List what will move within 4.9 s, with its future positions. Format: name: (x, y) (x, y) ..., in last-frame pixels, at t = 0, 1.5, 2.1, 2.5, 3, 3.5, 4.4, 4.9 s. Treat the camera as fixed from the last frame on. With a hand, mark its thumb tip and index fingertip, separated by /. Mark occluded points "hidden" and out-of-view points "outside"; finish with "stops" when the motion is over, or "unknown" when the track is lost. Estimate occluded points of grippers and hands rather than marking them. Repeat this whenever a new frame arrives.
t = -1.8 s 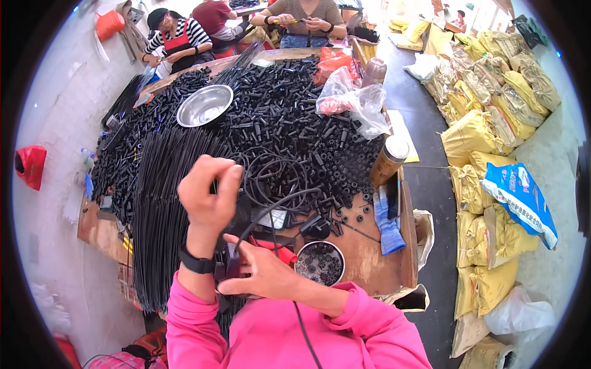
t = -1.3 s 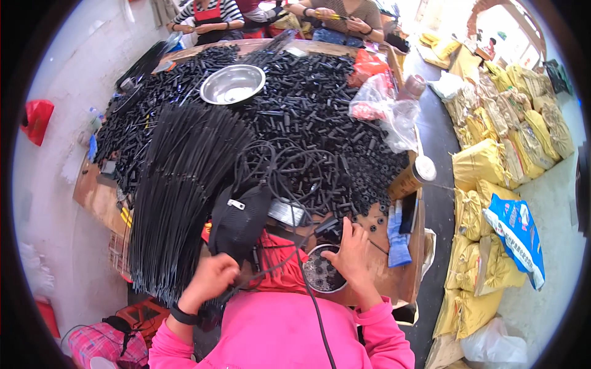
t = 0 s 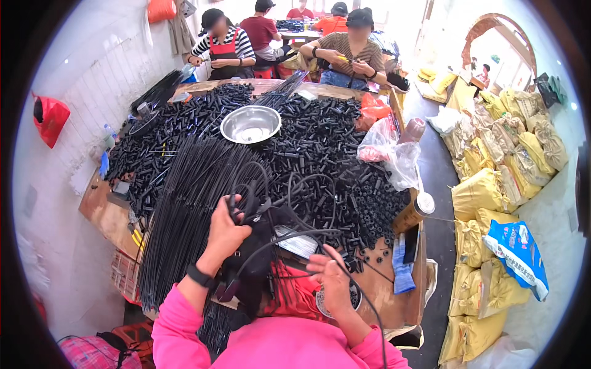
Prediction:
black zippered waist bag: (250, 254) (194, 331) (213, 341) (214, 328) (213, 335) (197, 349) (191, 355) (178, 339)
long black cable: (286, 198) (191, 264) (195, 282) (217, 275) (221, 292) (195, 329) (234, 329) (231, 315)
left hand: (248, 227)/(238, 201) (178, 291)/(157, 266) (181, 330)/(189, 297) (172, 295)/(184, 262) (186, 314)/(193, 294) (182, 317)/(180, 323) (200, 336)/(193, 340) (206, 317)/(194, 329)
right hand: (326, 263)/(323, 250) (203, 297)/(200, 245) (203, 265)/(194, 254) (191, 283)/(181, 263) (185, 297)/(180, 286) (288, 355)/(275, 330) outside outside

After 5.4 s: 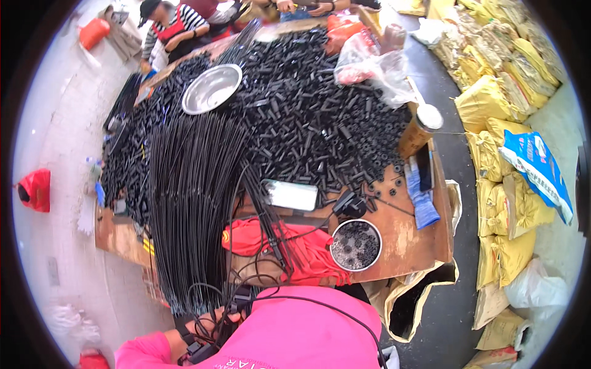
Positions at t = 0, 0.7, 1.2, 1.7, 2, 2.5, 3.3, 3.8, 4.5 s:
black zippered waist bag: (222, 334) (225, 349) (221, 346) (226, 353) (230, 348) (224, 356) (232, 361) (234, 366) (243, 357)
long black cable: (242, 295) (255, 291) (255, 292) (259, 290) (262, 291) (266, 294) (281, 293) (294, 292) (286, 283)
left hand: (238, 316)/(244, 319) (250, 333)/(265, 317) (248, 339)/(257, 337) (271, 326)/(275, 313) (266, 330)/(278, 322) (269, 339)/(277, 315) (285, 315)/(290, 313) (302, 325)/(310, 323) (314, 274)/(322, 300)
right hand: (395, 344)/(389, 342) (417, 347)/(419, 339) (388, 325)/(393, 312) (370, 303)/(365, 302) (360, 306)/(354, 298) (348, 318)/(336, 306) (347, 315)/(337, 304) (342, 315)/(334, 302) (328, 313)/(329, 293)

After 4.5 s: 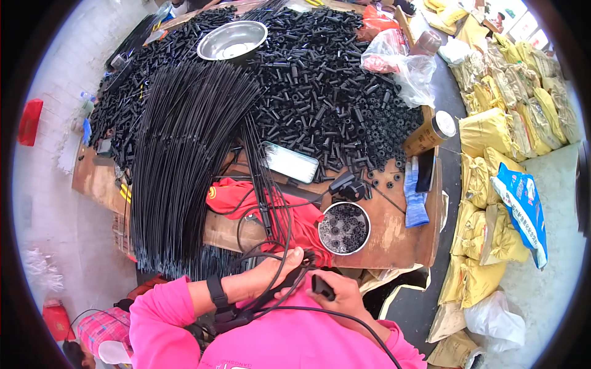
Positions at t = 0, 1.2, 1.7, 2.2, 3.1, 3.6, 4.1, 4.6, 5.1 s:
black zippered waist bag: (211, 329) hidden hidden hidden hidden hidden (178, 318) (181, 327) hidden
long black cable: (268, 254) (257, 260) (255, 248) (255, 254) (260, 254) (269, 252) (229, 248) (232, 244) (247, 242)
left hand: (300, 250)/(302, 278) (285, 298)/(300, 275) (285, 272)/(299, 236) (291, 276)/(304, 254) (302, 284)/(310, 260) (309, 283)/(315, 244) (234, 262)/(243, 266) (210, 243)/(236, 248) (287, 274)/(296, 259)
right hand: (306, 293)/(311, 272) (327, 248)/(315, 261) (325, 248)/(315, 257) (321, 257)/(319, 256) (321, 261)/(321, 257) (309, 262)/(321, 236) (292, 281)/(294, 277) (299, 264)/(306, 255) (358, 201)/(348, 179)

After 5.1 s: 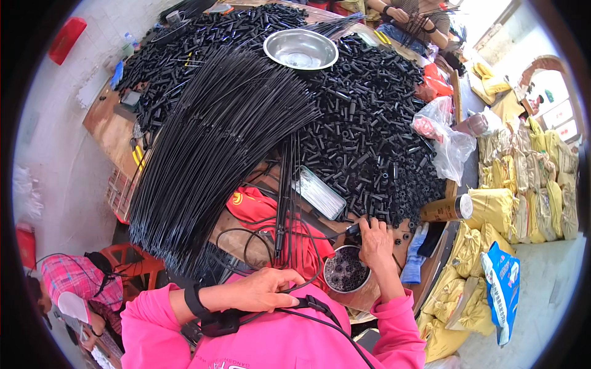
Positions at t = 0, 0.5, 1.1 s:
long black cable: (263, 258) (275, 253) (275, 251)
small black device with strap: (358, 232) (380, 211) (397, 211)
left hand: (295, 299)/(303, 286) (286, 227)/(272, 224) (279, 228)/(275, 203)
right hand: (366, 246)/(364, 224) (379, 231)/(377, 203) (398, 231)/(397, 202)

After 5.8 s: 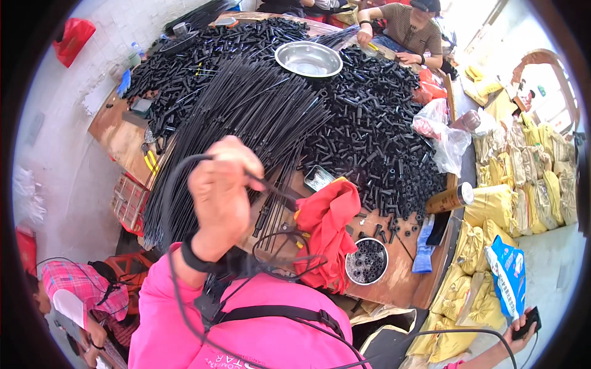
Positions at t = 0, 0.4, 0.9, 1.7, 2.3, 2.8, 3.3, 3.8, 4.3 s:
long black cable: (217, 161) (203, 156) (226, 245) (293, 252) (297, 258) (293, 299) (242, 317) (241, 326) (217, 351)
small black device with strap: (526, 324) (368, 264) (316, 249) (324, 257) (327, 251) (326, 263) (293, 305) (295, 293) (262, 321)
red cloth with yellow logo: (325, 231) (316, 229) (326, 225) (336, 229) (337, 228) (333, 223) (334, 235) stops
left hand: (235, 160)/(258, 175) (218, 158)/(241, 172) (136, 160)/(171, 173) (290, 223)/(291, 219) (292, 235)/(299, 226) (279, 308)/(287, 300) (230, 337)/(228, 324) (222, 346)/(223, 333) (172, 362)/(175, 367)
right hand: (535, 321)/(536, 309) (368, 288)/(361, 254) (324, 260)/(311, 234) (335, 264)/(327, 245) (335, 258)/(327, 235) (334, 274)/(317, 249) (303, 313)/(286, 288) (304, 303)/(288, 281) (274, 328)/(255, 313)

